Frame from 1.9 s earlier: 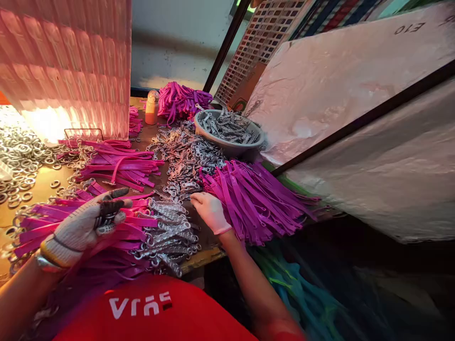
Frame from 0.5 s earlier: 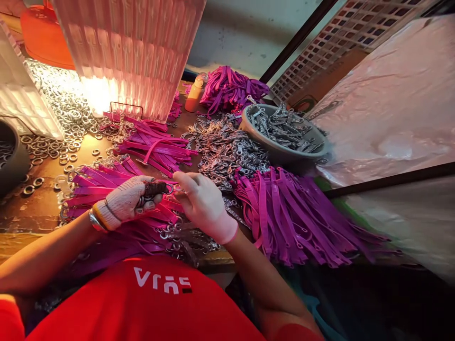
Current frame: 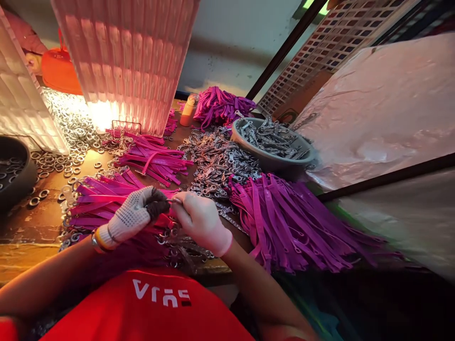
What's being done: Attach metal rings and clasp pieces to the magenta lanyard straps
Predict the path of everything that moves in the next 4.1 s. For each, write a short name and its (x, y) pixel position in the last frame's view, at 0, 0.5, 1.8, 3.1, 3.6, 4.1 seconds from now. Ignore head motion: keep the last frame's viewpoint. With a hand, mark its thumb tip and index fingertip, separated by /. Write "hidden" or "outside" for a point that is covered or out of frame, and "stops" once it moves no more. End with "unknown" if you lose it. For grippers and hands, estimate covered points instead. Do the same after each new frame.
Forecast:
handful of metal rings: (152, 212) (159, 201) hidden (135, 198) (133, 211) (133, 210)
silver metal clasp piece: (174, 201) (178, 198) (165, 185) hidden hidden hidden
silver metal clasp piece: hidden hidden hidden (222, 211) (179, 192) (149, 193)
left hand: (170, 203)/(165, 206) (175, 188)/(173, 192) (162, 195)/(160, 198) (141, 176)/(153, 182) (147, 192)/(147, 197) (144, 193)/(148, 195)
right hand: (173, 203)/(173, 208) (175, 199)/(179, 204) (168, 187)/(164, 183) (222, 212)/(222, 208) (184, 192)/(181, 186) (153, 194)/(143, 185)

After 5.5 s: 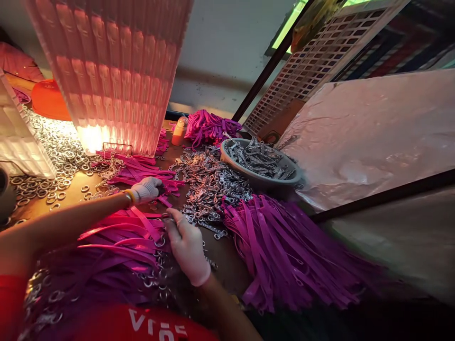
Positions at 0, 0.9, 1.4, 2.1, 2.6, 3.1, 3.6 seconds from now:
handful of metal rings: hidden hidden hidden (124, 212) (127, 241) (126, 246) (125, 251)
silver metal clasp piece: (166, 216) (150, 216) hidden hidden hidden hidden hidden
silver metal clasp piece: hidden hidden hidden (209, 232) (186, 217) (139, 230) (141, 231)
right hand: (168, 221)/(164, 211) (149, 222)/(146, 209) (143, 226)/(147, 220) (207, 233)/(207, 228) (191, 222)/(185, 216) (143, 232)/(133, 224) (144, 231)/(140, 231)

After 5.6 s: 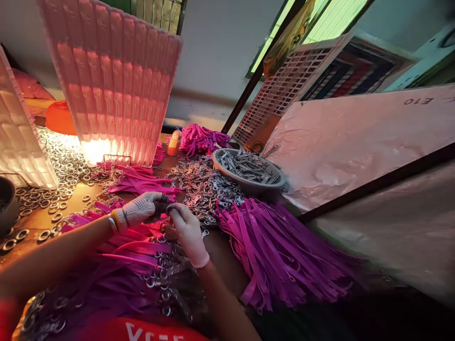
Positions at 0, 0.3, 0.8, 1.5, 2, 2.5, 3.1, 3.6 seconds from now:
handful of metal rings: hidden (143, 220) hidden hidden hidden hidden (126, 243) (136, 241)
silver metal clasp piece: (168, 212) (168, 211) (158, 214) (163, 221) (165, 226) hidden hidden hidden
silver metal clasp piece: hidden hidden hidden hidden hidden (210, 221) (206, 209) (149, 224)
magenta strap: (161, 214) (158, 220) (154, 219) (156, 221) (155, 222) hidden hidden hidden
left hand: (169, 210)/(170, 209) (163, 206)/(160, 215) (155, 218)/(150, 227) (152, 228)/(153, 232) (154, 227)/(153, 231) unknown
right hand: (171, 210)/(165, 210) (172, 214)/(166, 206) (164, 219)/(160, 214) (158, 227)/(159, 214) (164, 229)/(172, 227) (212, 225)/(208, 225) (210, 210)/(210, 208) (152, 232)/(145, 219)

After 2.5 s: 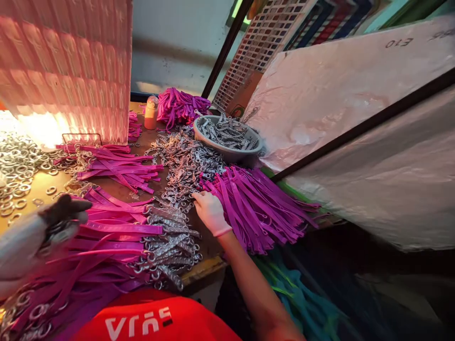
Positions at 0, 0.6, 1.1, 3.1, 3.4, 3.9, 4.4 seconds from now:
handful of metal rings: hidden (97, 244) (111, 236) hidden hidden hidden hidden
silver metal clasp piece: (193, 196) (187, 186) (124, 214) (150, 201) (133, 206) (127, 213) (125, 210)
magenta strap: hidden hidden hidden (140, 189) (124, 218) (124, 230) (120, 224)
right hand: (195, 200)/(191, 200) (192, 186)/(191, 184) (129, 222)/(119, 210) (153, 203)/(148, 195) (137, 210)/(130, 201) (140, 217)/(131, 210) (127, 217)/(122, 203)

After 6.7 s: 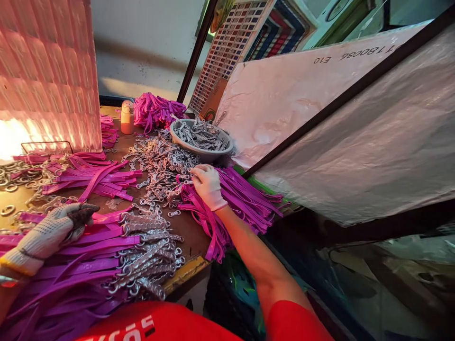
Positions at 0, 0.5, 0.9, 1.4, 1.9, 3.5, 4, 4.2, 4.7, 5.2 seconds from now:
handful of metal rings: hidden (56, 219) (66, 259) (72, 283) (75, 282) hidden hidden hidden (77, 237) hidden
silver metal clasp piece: hidden hidden (170, 193) (105, 231) (90, 242) (109, 243) (110, 235) (111, 232) (107, 212) (105, 222)
magenta strap: hidden hidden hidden hidden hidden hidden (118, 163) (116, 164) (97, 226) (98, 234)
left hand: (89, 223)/(96, 210) (69, 200)/(81, 203) (86, 230)/(90, 228) (79, 258)/(98, 253) (71, 258)/(88, 222) unknown
right hand: (192, 177)/(188, 174) (178, 177)/(173, 173) (172, 194)/(168, 191) (105, 239)/(98, 225) (90, 248)/(87, 237) (109, 243)/(112, 242) (102, 240)/(115, 239) (107, 236)/(111, 233) (114, 215)/(106, 208) (106, 227)/(105, 215)

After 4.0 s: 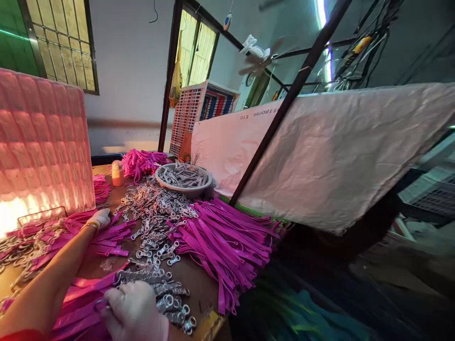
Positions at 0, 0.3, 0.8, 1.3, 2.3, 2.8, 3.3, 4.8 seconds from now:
handful of metal rings: hidden hidden (73, 310) hidden hidden hidden (87, 286) hidden
silver metal clasp piece: (107, 303) (108, 299) (104, 274) (102, 287) hidden hidden hidden hidden
magenta strap: (114, 219) (112, 220) (94, 292) (94, 304) hidden hidden hidden hidden
bunch of silver metal clasp pieces: hidden hidden hidden hidden hidden (181, 178) (171, 180) (197, 170)
left hand: (154, 188)/(151, 187) (143, 190)/(143, 190) (98, 271)/(95, 284) (98, 304)/(101, 309) unknown
right hand: (98, 312)/(112, 309) (104, 304)/(109, 301) (111, 276)/(103, 269) (103, 293)/(102, 278) (152, 226)/(154, 213) (179, 182)/(181, 180) (167, 184)/(173, 177) (191, 166)/(190, 166)

